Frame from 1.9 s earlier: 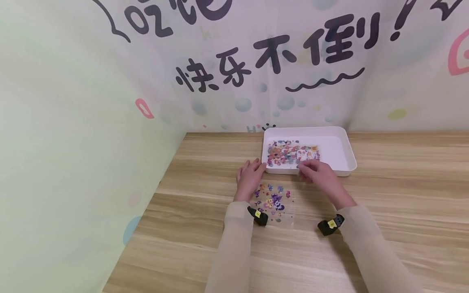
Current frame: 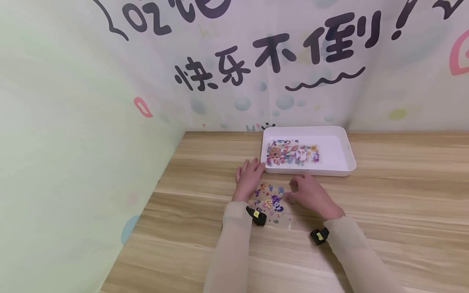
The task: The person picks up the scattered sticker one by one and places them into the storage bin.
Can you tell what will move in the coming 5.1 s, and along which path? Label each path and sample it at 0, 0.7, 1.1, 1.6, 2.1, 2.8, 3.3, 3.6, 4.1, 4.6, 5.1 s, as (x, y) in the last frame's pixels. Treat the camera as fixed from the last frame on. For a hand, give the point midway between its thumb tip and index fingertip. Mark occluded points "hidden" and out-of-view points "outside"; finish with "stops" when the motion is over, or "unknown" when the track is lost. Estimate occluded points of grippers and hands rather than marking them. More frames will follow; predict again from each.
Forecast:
clear sticker sheet with purple cartoon figures: (272, 203) (272, 203) (271, 204) (271, 204) (271, 205) (273, 206) (275, 204) (277, 201) (281, 199) (283, 201) (289, 192)
right hand: (286, 190) (284, 200) (284, 203) (285, 199) (284, 198) (289, 196) (292, 194) (294, 191) (299, 187) (300, 187) (307, 181)

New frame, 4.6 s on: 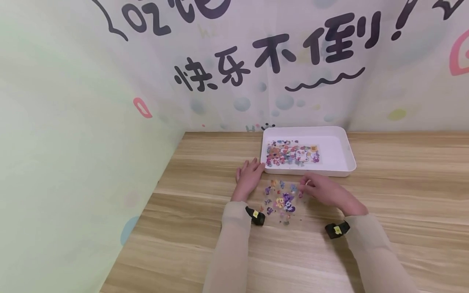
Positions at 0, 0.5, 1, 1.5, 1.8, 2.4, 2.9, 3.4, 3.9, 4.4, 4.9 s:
clear sticker sheet with purple cartoon figures: (283, 202) (289, 193) (293, 182) (298, 170) (303, 164) (311, 155) (314, 151) (311, 147) (304, 145) (296, 142) (287, 145)
right hand: (300, 188) (307, 181) (313, 174) (321, 166) (326, 163) (333, 158) (332, 158) (326, 154) (320, 151) (308, 148) (300, 149)

